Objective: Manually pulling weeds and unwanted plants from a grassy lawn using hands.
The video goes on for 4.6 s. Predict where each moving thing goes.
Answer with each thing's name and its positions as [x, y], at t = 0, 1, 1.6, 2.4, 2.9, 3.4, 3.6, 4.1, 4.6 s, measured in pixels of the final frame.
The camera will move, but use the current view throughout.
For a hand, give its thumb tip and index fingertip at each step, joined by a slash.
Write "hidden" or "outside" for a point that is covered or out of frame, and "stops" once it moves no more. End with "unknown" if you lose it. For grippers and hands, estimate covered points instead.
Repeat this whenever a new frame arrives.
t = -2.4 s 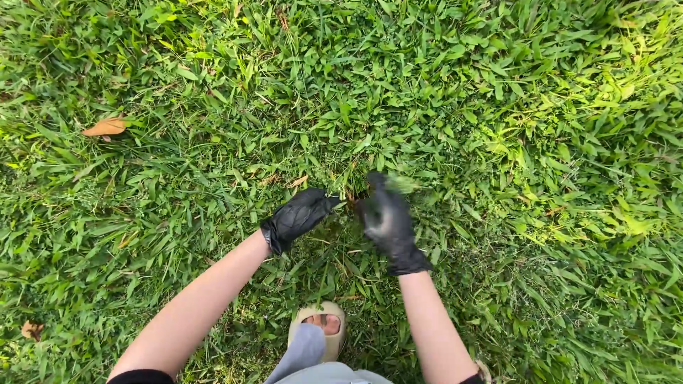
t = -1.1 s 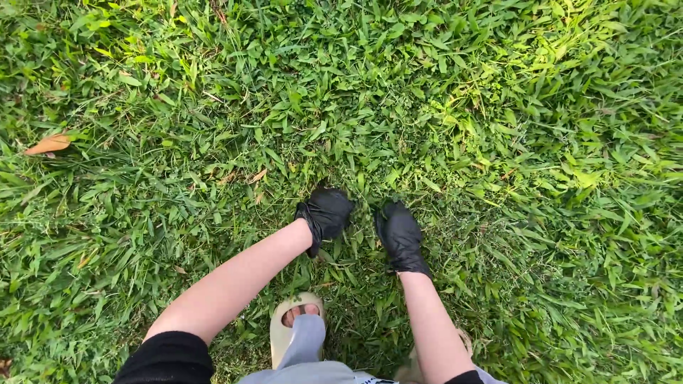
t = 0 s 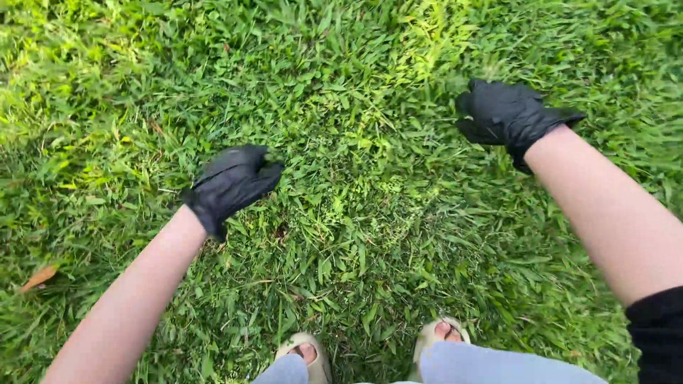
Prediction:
left hand: [278, 164]/[271, 166] [425, 178]/[396, 175] [507, 217]/[506, 200] [480, 246]/[467, 243] [518, 242]/[506, 248] [553, 166]/[538, 154] [545, 164]/[530, 156] [646, 258]/[618, 252] [556, 188]/[546, 187]
right hand: [457, 126]/[466, 106] [491, 222]/[499, 224] [582, 294]/[582, 293] [503, 272]/[502, 287] [672, 337]/[662, 333] [545, 254]/[543, 257] [556, 292]/[551, 287] outside [660, 248]/outside

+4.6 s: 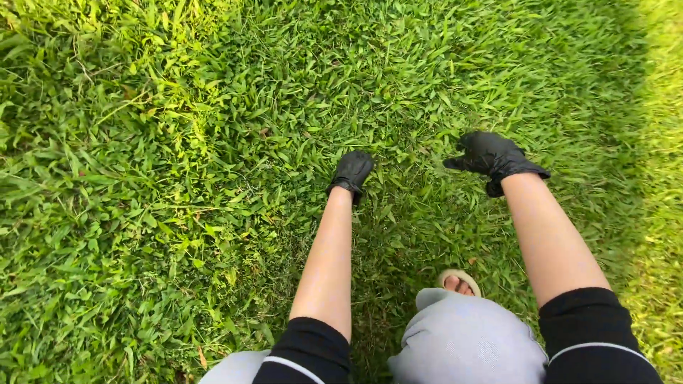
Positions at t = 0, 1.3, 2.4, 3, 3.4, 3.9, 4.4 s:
left hand: [373, 160]/[370, 161] [366, 134]/[358, 133] [385, 163]/[390, 156] [383, 159]/[389, 150] [384, 134]/[383, 126] [376, 136]/[375, 126] [378, 130]/[378, 118]
right hand: [449, 167]/[465, 147] [449, 161]/[454, 163] [444, 161]/[450, 161] [446, 175]/[445, 183] [446, 139]/[458, 140] [422, 144]/[423, 144] [472, 170]/[468, 180]

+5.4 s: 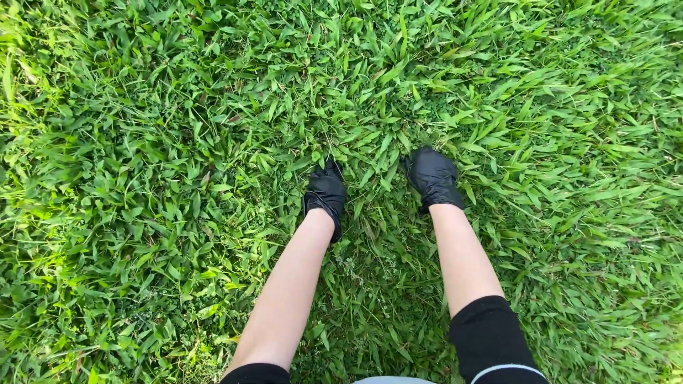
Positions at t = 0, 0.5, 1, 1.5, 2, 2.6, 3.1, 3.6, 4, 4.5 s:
left hand: [328, 175]/[328, 161] [331, 174]/[325, 167] [425, 156]/[400, 138] [401, 153]/[395, 151] [413, 179]/[409, 177] [362, 214]/[351, 206] [403, 230]/[386, 212] [377, 214]/[375, 193] [380, 215]/[377, 194] [381, 220]/[379, 202]
right hand: [406, 159]/[416, 159] [438, 221]/[440, 222] [414, 184]/[439, 189] [419, 186]/[438, 187] [425, 199]/[437, 193] [426, 207]/[432, 202] [484, 278]/[495, 264] [420, 169]/[451, 165] [428, 167]/[436, 166] [474, 256]/[481, 253]

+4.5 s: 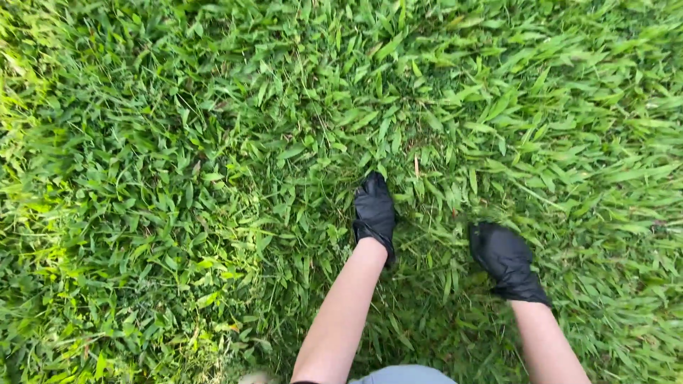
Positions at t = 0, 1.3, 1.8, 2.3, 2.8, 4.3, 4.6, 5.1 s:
left hand: [377, 199]/[375, 181] [385, 198]/[378, 202] [331, 250]/[327, 237] [367, 215]/[342, 196] [419, 190]/[399, 160] [432, 137]/[434, 123] [382, 210]/[382, 203] [321, 221]/[312, 207]
right hand: [470, 233]/[478, 230] [435, 187]/[451, 172] [437, 197]/[448, 194] [469, 275]/[473, 273] [468, 146]/[488, 139] [448, 162]/[451, 163] [446, 157]/[447, 161] [452, 237]/[453, 229]

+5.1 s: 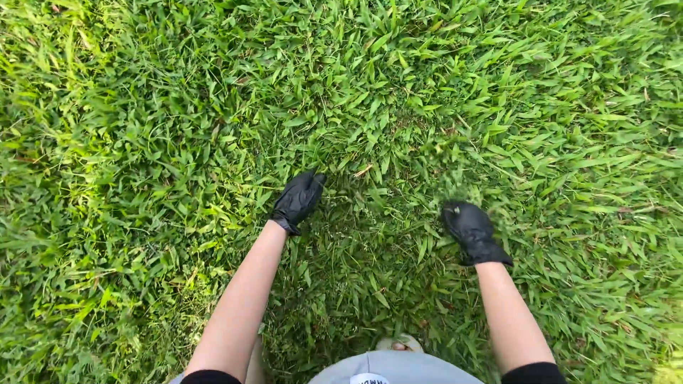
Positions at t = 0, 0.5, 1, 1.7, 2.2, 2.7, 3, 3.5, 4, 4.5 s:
pale dried weed clump: hidden hidden hidden hidden hidden [496, 148] [450, 170] [463, 197] [590, 249] [590, 249]
left hand: [324, 178]/[318, 171] [389, 237]/[371, 220] [377, 258]/[373, 253] [352, 208]/[342, 195] [378, 248]/[383, 205] [372, 227]/[380, 207] [373, 221]/[372, 215] [363, 234]/[368, 222] [335, 174]/[331, 186] [300, 246]/[282, 239]
right hand: [446, 210]/[448, 206] [463, 203]/[490, 204] [444, 256]/[445, 260] [410, 224]/[406, 227] [414, 258]/[410, 249] [438, 181]/[460, 136] [407, 200]/[408, 191] [492, 193]/[487, 195] [370, 172]/[393, 137] [374, 184]/[383, 182]

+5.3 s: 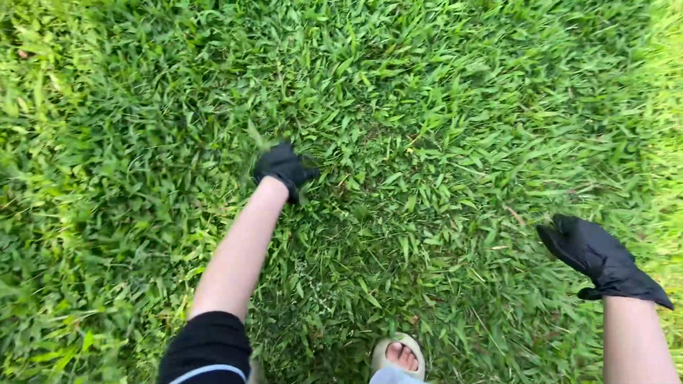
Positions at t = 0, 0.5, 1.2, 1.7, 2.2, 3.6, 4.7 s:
thin forked weed stalk: hidden hidden [346, 191] [615, 197] [442, 143] stops
left hand: [313, 175]/[288, 155] [305, 217]/[301, 221] [298, 131]/[280, 116] [307, 174]/[299, 169] [288, 240]/[288, 236] [276, 188]/[278, 190] [285, 233]/[287, 239]
right hand: [538, 226]/[553, 233] [339, 145]/[373, 139] [340, 210]/[348, 219] [611, 201]/[606, 204] [363, 126]/[377, 111] [351, 172]/[361, 173] [360, 237]/[376, 209]

